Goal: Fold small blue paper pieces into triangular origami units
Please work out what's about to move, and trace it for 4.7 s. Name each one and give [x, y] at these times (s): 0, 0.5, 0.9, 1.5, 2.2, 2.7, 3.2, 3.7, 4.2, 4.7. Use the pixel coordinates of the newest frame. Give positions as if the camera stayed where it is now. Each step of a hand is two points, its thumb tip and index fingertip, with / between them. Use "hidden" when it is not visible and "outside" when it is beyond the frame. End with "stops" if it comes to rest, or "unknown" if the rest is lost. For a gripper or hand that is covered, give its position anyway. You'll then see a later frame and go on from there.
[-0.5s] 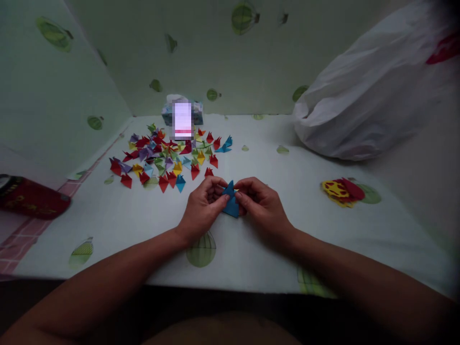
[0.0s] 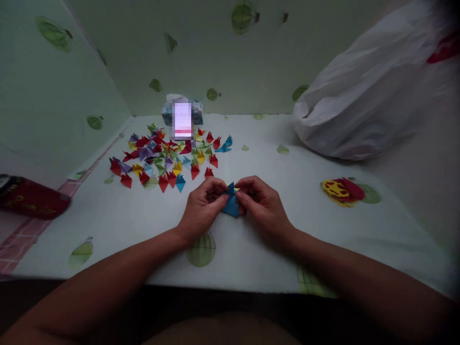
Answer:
blue origami paper piece: [231, 193] [231, 192] [230, 191] [233, 192] [231, 196] [227, 192] [223, 188] [232, 197] [235, 198] [236, 201]
left hand: [230, 196]/[226, 192] [233, 199]/[227, 191] [232, 198]/[227, 190] [232, 195]/[228, 191] [235, 200]/[230, 192] [230, 195]/[223, 186] [226, 192]/[220, 184] [228, 206]/[238, 190] [229, 205]/[243, 188] [232, 204]/[243, 186]
right hand: [235, 194]/[236, 190] [234, 195]/[238, 194] [232, 195]/[237, 194] [235, 193]/[239, 195] [235, 194]/[236, 195] [236, 199]/[225, 189] [233, 204]/[221, 192] [231, 202]/[236, 204] [233, 202]/[238, 207] [235, 204]/[237, 205]

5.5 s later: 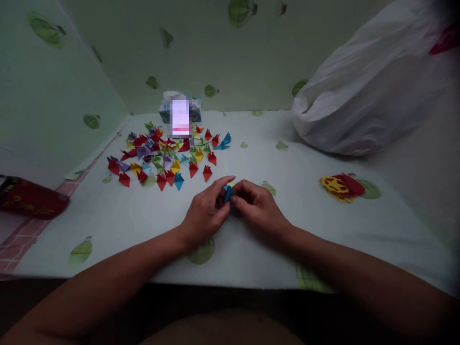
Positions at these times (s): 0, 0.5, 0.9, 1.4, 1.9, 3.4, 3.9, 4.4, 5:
left hand: [227, 202]/[235, 179] [230, 193]/[232, 183] [230, 195]/[229, 190] [230, 195]/[228, 192] [229, 194]/[225, 187] [230, 196]/[229, 193] [230, 195]/[227, 193] [232, 194]/[229, 193] [226, 196]/[226, 199]
right hand: [232, 198]/[232, 201] [231, 194]/[234, 198] [231, 194]/[234, 200] [230, 194]/[232, 200] [232, 195]/[234, 189] [232, 192]/[238, 199] [228, 191]/[236, 199] [229, 188]/[236, 197] [230, 197]/[233, 200]

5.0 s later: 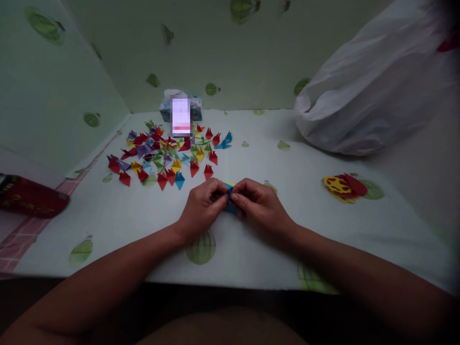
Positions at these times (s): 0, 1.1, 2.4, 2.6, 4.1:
right hand: [231, 196]/[234, 200] [240, 184]/[244, 191] [233, 194]/[234, 199] [233, 194]/[234, 200] [242, 194]/[229, 193]

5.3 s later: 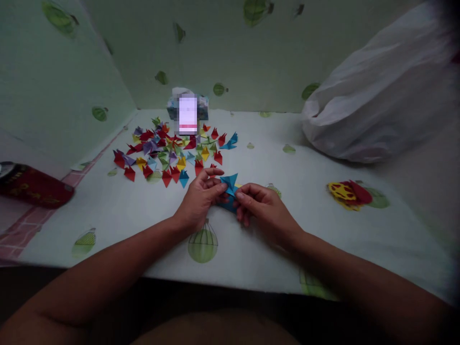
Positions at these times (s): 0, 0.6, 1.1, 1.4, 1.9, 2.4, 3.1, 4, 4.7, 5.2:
blue origami paper piece: [229, 185] [231, 187] [233, 187] [233, 185] [236, 186] [236, 185] [234, 186] [235, 194] [236, 201] [234, 202]
left hand: [230, 184]/[222, 173] [232, 187]/[225, 178] [233, 187]/[223, 176] [234, 189]/[224, 175] [236, 191]/[224, 179] [237, 188]/[229, 192] [233, 186]/[228, 185] [234, 187]/[228, 190] [240, 193]/[234, 193] [240, 192]/[233, 196]
right hand: [234, 193]/[235, 200] [234, 193]/[238, 205] [232, 196]/[240, 207] [232, 196]/[238, 205] [231, 199]/[238, 208] [230, 198]/[238, 206] [240, 195]/[237, 196] [245, 184]/[244, 187] [236, 191]/[240, 194] [236, 195]/[240, 197]

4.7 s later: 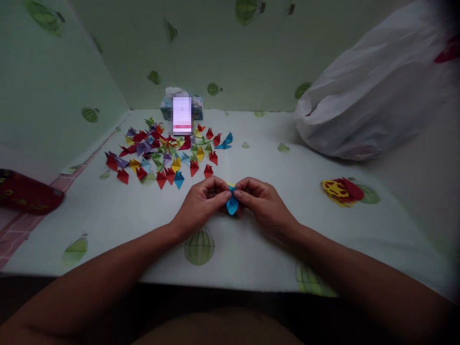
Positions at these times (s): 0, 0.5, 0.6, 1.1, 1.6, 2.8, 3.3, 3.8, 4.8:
right hand: [231, 191]/[235, 195] [232, 195]/[235, 197] [232, 196]/[236, 197] [232, 195]/[238, 203] stops

